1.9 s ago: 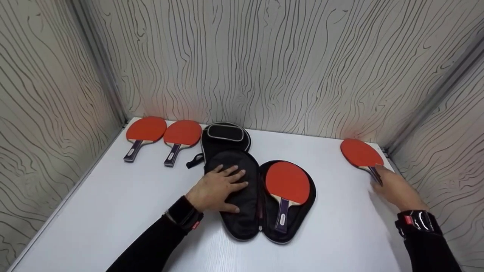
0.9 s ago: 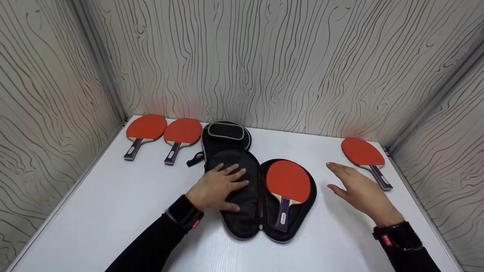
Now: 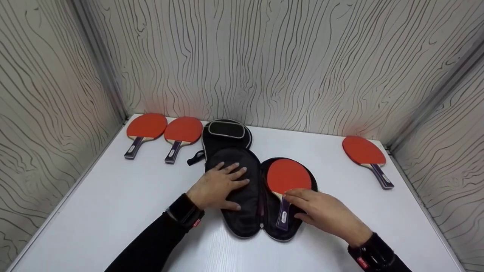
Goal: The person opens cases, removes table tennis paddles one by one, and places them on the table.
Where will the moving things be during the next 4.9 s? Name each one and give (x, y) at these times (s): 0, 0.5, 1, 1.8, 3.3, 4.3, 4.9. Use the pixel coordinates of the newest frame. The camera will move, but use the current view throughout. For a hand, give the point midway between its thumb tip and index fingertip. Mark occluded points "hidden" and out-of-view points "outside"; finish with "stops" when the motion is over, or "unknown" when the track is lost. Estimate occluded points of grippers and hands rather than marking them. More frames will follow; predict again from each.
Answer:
red table tennis paddle: (288, 186) (289, 186) (289, 186) (291, 180) (304, 162) (322, 156) (328, 155)
right hand: (296, 213) (285, 229) (285, 227) (294, 212) (333, 177) (351, 172) (353, 173)

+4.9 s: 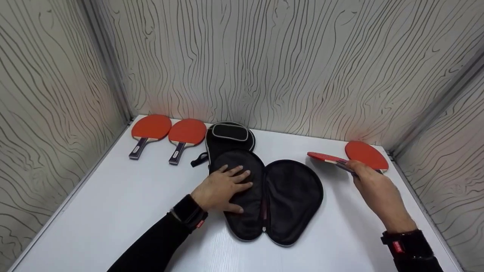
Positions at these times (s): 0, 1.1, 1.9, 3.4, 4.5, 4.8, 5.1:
right hand: (356, 178) (343, 179) (345, 187) (316, 211) (302, 212) stops

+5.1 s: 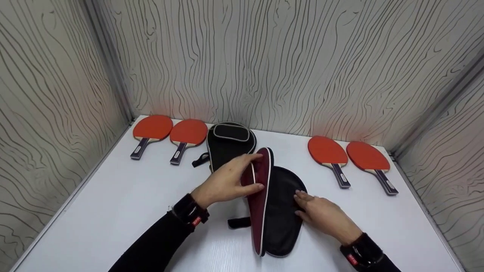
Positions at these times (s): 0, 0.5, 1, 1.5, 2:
left hand: (267, 177) (262, 186) (266, 187) (267, 194) (266, 194)
right hand: (301, 212) (298, 212) (314, 198) (286, 223) (273, 245)

